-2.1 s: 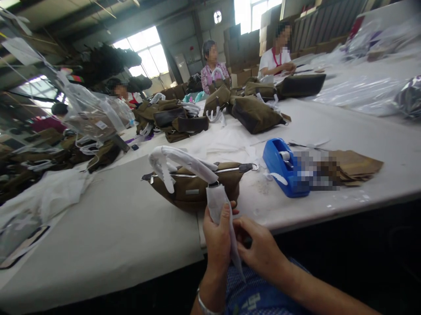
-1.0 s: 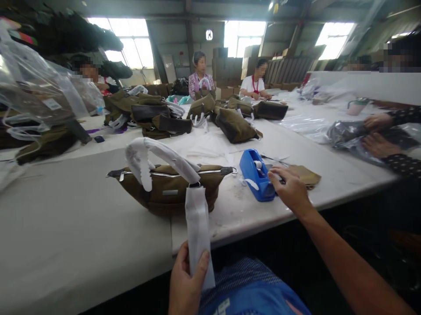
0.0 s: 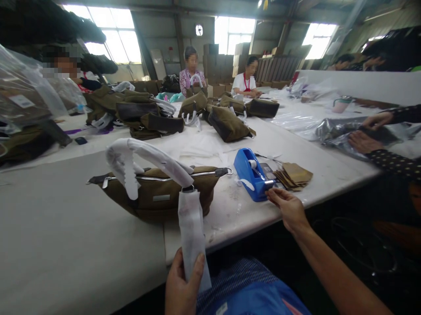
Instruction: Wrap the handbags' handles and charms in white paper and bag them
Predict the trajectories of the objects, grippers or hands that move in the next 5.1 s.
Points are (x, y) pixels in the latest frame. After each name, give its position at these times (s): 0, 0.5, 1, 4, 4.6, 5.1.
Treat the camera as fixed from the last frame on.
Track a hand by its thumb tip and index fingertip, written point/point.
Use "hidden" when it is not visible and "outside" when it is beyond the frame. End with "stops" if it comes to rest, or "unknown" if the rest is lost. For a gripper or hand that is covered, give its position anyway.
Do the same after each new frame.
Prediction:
white paper charm sleeve: (193, 238) (187, 249) (180, 268) (305, 168) stops
brown hang tag with barcode: hidden hidden hidden (296, 172) (304, 169) (316, 173)
left hand: (202, 252)/(196, 247) (203, 255)/(198, 248) (202, 269)/(196, 247) (292, 201)/(310, 197) (296, 164)/(294, 160) (285, 162)/(281, 160)
right hand: (268, 192)/(270, 191) (229, 248)/(230, 248) (195, 252)/(203, 243) (294, 164)/(292, 161) (300, 159)/(295, 157) (306, 160)/(299, 163)

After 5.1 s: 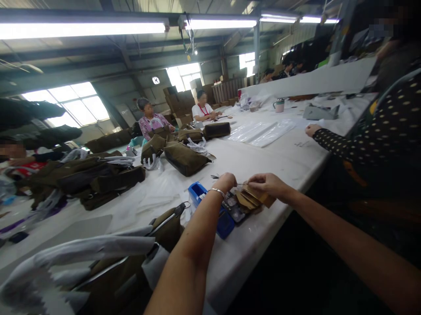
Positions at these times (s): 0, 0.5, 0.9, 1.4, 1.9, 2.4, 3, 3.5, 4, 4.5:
brown hang tag with barcode: (262, 194) (271, 202) (287, 257) outside outside outside outside outside outside outside
right hand: (248, 185)/(247, 186) (257, 186)/(255, 185) (269, 235)/(263, 226) outside outside outside/(72, 309) outside outside outside/(103, 301) (101, 302)/(109, 294)

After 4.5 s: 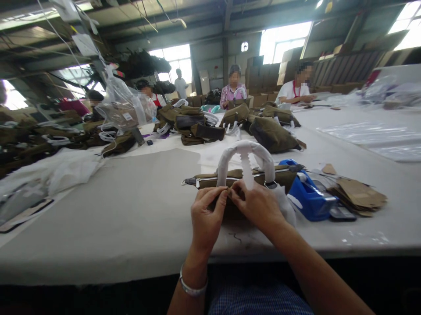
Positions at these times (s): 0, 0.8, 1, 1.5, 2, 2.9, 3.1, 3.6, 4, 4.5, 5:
olive handbag with wrapped handles and charm: (240, 192) (240, 192) (240, 192) (240, 192) (240, 192) (240, 192) (240, 192) (240, 192) (248, 213) (258, 224) (248, 216)
white paper charm sleeve: (287, 210) (287, 210) (287, 210) (287, 210) (287, 210) (287, 210) (287, 210) (287, 210) (293, 248) (264, 203) (260, 201)
brown hang tag with barcode: (234, 197) (238, 204) (237, 204) (236, 207) (236, 208) (235, 211) (236, 216) (236, 216) (234, 224) hidden hidden
left hand: (225, 194)/(227, 189) (229, 195)/(231, 190) (227, 195)/(230, 191) (228, 198)/(231, 194) (226, 200)/(230, 198) (228, 198)/(230, 196) (206, 203)/(204, 194) (209, 207)/(196, 196) (208, 196)/(206, 198) (245, 200)/(250, 188) (250, 212)/(254, 198)
right hand: (234, 190)/(235, 190) (236, 191)/(235, 188) (236, 192)/(234, 191) (233, 193)/(235, 189) (232, 195)/(231, 187) (238, 197)/(231, 192) (250, 204)/(246, 195) (282, 213)/(277, 206) (282, 189)/(285, 187) (266, 197)/(257, 180) (263, 211)/(252, 195)

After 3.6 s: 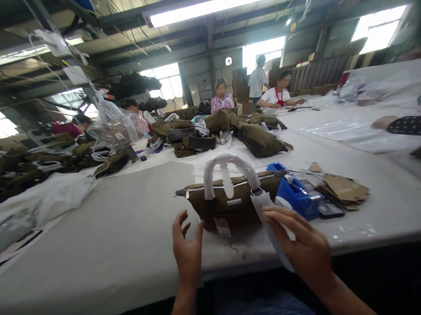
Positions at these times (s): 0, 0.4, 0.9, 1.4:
olive handbag with wrapped handles and charm: (232, 204) (240, 220) (249, 230) (240, 221)
white paper charm sleeve: (271, 226) (277, 251) (247, 209) (247, 207)
left hand: (201, 219)/(188, 209) (198, 207)/(198, 209) (234, 208)/(239, 194) (242, 218)/(245, 203)
right hand: (267, 217)/(262, 210) (268, 192)/(273, 190) (253, 202)/(243, 187) (254, 216)/(243, 201)

